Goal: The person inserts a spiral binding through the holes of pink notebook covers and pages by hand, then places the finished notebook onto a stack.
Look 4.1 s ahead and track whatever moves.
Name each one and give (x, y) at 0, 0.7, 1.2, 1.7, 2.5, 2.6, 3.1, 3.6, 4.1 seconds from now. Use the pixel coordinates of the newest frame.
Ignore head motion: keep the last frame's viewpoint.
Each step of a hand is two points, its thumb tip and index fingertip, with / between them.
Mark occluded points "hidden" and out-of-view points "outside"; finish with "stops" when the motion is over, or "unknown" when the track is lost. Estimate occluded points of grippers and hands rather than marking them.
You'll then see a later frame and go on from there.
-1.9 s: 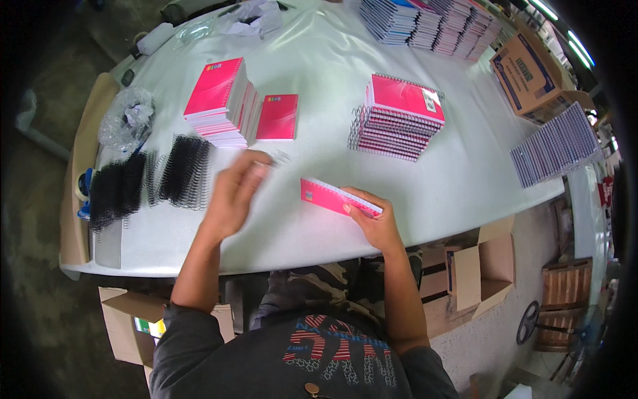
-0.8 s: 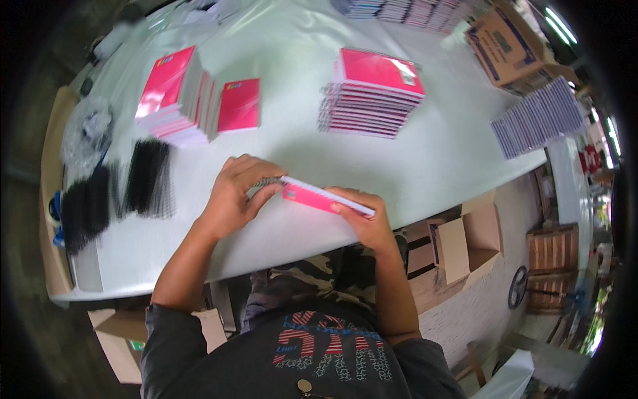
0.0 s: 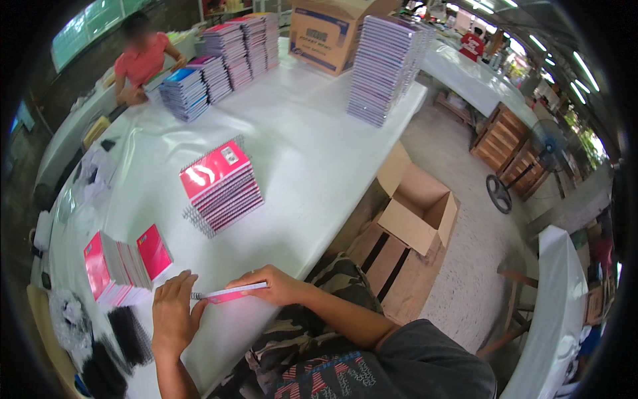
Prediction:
pink notebook: (233, 292) (243, 309) (242, 308) (237, 314) (241, 323) (250, 328) (244, 333) (252, 329) (242, 292)
black spiral coil: (196, 296) (205, 317) (206, 317) (202, 320) (196, 324) (191, 337) (174, 333) (200, 336) (239, 276)
left hand: (204, 300)/(196, 289) (206, 326)/(198, 313) (210, 327)/(201, 315) (207, 329)/(202, 311) (270, 353)/(214, 328) (272, 358)/(215, 335) (257, 348)/(185, 323) (278, 353)/(218, 330) (252, 313)/(227, 281)
right hand: (248, 294)/(229, 286) (248, 312)/(232, 307) (246, 310)/(231, 305) (247, 313)/(225, 308) (248, 323)/(227, 321) (249, 325)/(227, 323) (246, 335)/(225, 329) (246, 333)/(225, 325) (233, 317)/(218, 265)

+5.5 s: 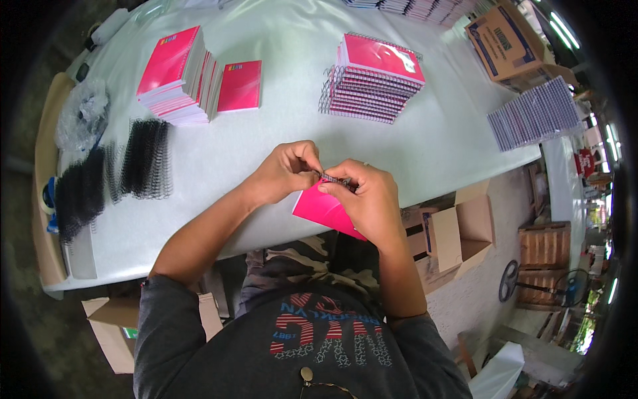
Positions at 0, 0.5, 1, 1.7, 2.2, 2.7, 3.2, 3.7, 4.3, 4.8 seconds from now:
pink notebook: (327, 208) (420, 55) (385, 56) stops
pink notebook: (240, 86) (240, 86) (240, 86) (242, 91) (300, 232) (281, 182) (299, 184) (302, 175) stops
black spiral coil: (338, 182) (411, 84) (380, 69) stops
black spiral coil: hidden hidden hidden hidden hidden hidden (145, 153) (216, 146) (170, 155) (250, 165)
black spiral coil: hidden hidden hidden hidden hidden hidden hidden hidden (182, 160) (207, 150)
left hand: (319, 178)/(319, 169) (360, 49)/(351, 25) (344, 40)/(339, 38) (252, 80)/(245, 68) (272, 214)/(272, 176) (201, 163)/(198, 152) (152, 143)/(144, 149) (206, 154)/(210, 147) (176, 154)/(161, 154) (246, 165)/(242, 175)
right hand: (328, 182)/(334, 174) (457, 81)/(458, 79) (410, 63)/(416, 61) (283, 240)/(272, 240) (316, 240)/(317, 239) (298, 186)/(287, 169) (310, 190)/(299, 173) (315, 184)/(306, 165) stops

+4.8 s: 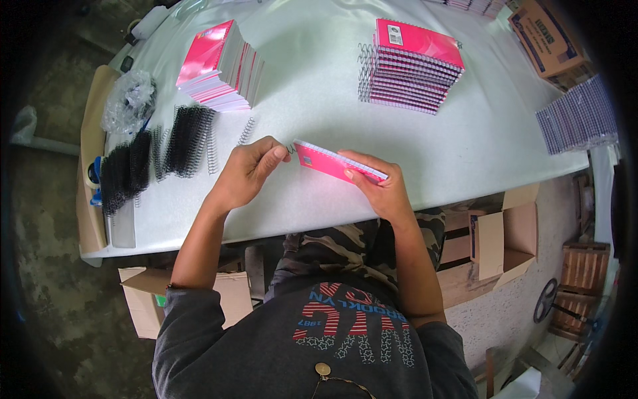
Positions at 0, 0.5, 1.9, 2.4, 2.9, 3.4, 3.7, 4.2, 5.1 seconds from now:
pink notebook: (337, 164) (335, 167) (346, 159) (336, 165) (336, 168) (336, 171) (337, 170) (336, 173) (334, 221)
black spiral coil: (287, 150) (274, 145) (295, 116) (276, 135) (283, 144) (296, 153) (303, 153) (297, 156) (262, 187)
black spiral coil: (245, 134) (256, 185) (292, 181) hidden hidden hidden hidden hidden hidden
left hand: (282, 149)/(279, 158) (282, 150)/(281, 142) (297, 143)/(289, 125) (231, 136)/(223, 119) (293, 156)/(290, 143) (298, 162)/(296, 150) (300, 160)/(301, 146) (300, 167)/(301, 135) (320, 265)/(294, 207)
right hand: (350, 171)/(341, 152) (348, 174)/(337, 158) (357, 164)/(351, 147) (350, 172)/(341, 154) (348, 174)/(339, 157) (344, 177)/(335, 162) (345, 175)/(336, 159) (345, 178)/(337, 161) (334, 214)/(322, 200)

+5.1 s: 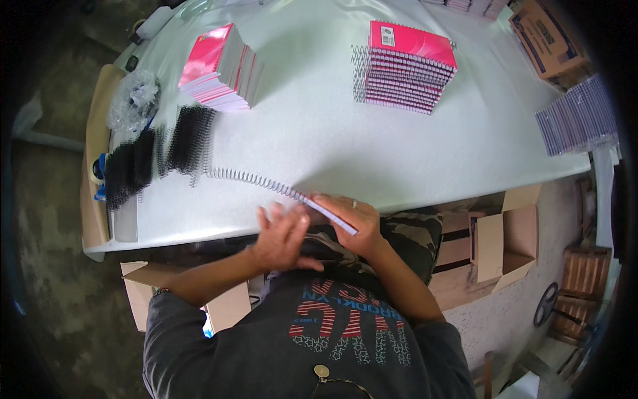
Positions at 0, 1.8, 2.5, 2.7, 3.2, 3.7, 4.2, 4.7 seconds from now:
pink notebook: (329, 214) (373, 167) (355, 156) (355, 154) (353, 156) (354, 163) stops
black spiral coil: (261, 181) (384, 139) (371, 128) (371, 129) (367, 133) (362, 146) (357, 147) (351, 139)
left hand: (316, 258)/(291, 201) (359, 131)/(370, 135) (346, 117)/(357, 118) (346, 116)/(356, 117) (344, 125)/(355, 122) (343, 145)/(351, 137) (340, 147)/(348, 140) (335, 133)/(341, 133)
right hand: (329, 208)/(317, 193) (375, 144)/(380, 130) (365, 128)/(368, 121) (364, 130)/(368, 122) (364, 134)/(366, 125) (359, 153)/(363, 139) (354, 156)/(360, 140) (354, 143)/(356, 132)

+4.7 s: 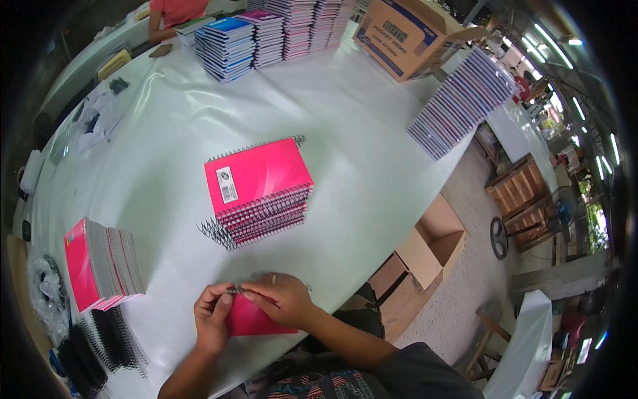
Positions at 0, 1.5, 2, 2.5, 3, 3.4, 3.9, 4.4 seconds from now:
pink notebook: (255, 313) (250, 307) (253, 301) (269, 307) (262, 295) (266, 307) (258, 147) (258, 170)
black spiral coil: (245, 292) (251, 282) (251, 278) (277, 280) (267, 271) (268, 284) (261, 106) (259, 144)
left hand: (229, 295)/(233, 289) (229, 284)/(228, 278) (228, 281)/(228, 266) (245, 286)/(246, 270) (234, 280)/(233, 265) (223, 289)/(220, 273) (215, 148)/(196, 135) (211, 184)/(209, 195)
right hand: (250, 295)/(246, 283) (240, 286)/(236, 276) (239, 282)/(237, 272) (271, 381)/(261, 352) outside (297, 300)/(318, 267) (312, 143)/(313, 126) (306, 167)/(302, 147)

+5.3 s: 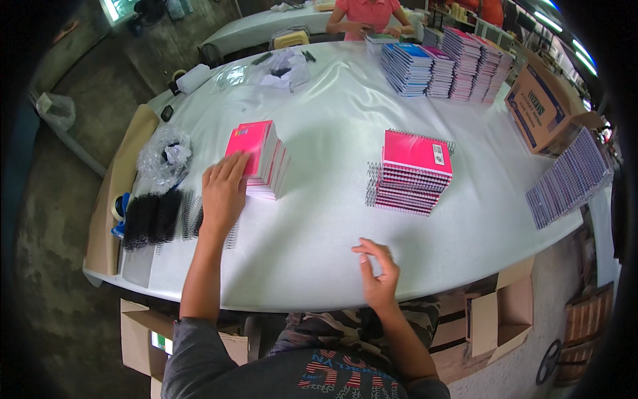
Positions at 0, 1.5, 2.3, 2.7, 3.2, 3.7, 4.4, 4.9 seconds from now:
pink notebook: (248, 148) (346, 251) (344, 253) (339, 257) (332, 258) (331, 260) (328, 286) (315, 302)
black spiral coil: hidden (306, 239) (304, 232) (291, 233) (306, 242) (304, 243) (284, 250) (296, 279)
left hand: (243, 182)/(246, 155) (296, 234)/(295, 244) (303, 234)/(293, 238) (301, 238)/(296, 231) (296, 248)/(305, 231) (298, 255)/(306, 235) (304, 293)/(302, 262) (310, 305)/(279, 252)
right hand: (363, 258)/(364, 241) (355, 259)/(350, 244) (355, 261)/(348, 247) (350, 264)/(344, 248) (341, 265)/(333, 247) (339, 267)/(328, 248) (337, 294)/(328, 269) (323, 304)/(311, 284)

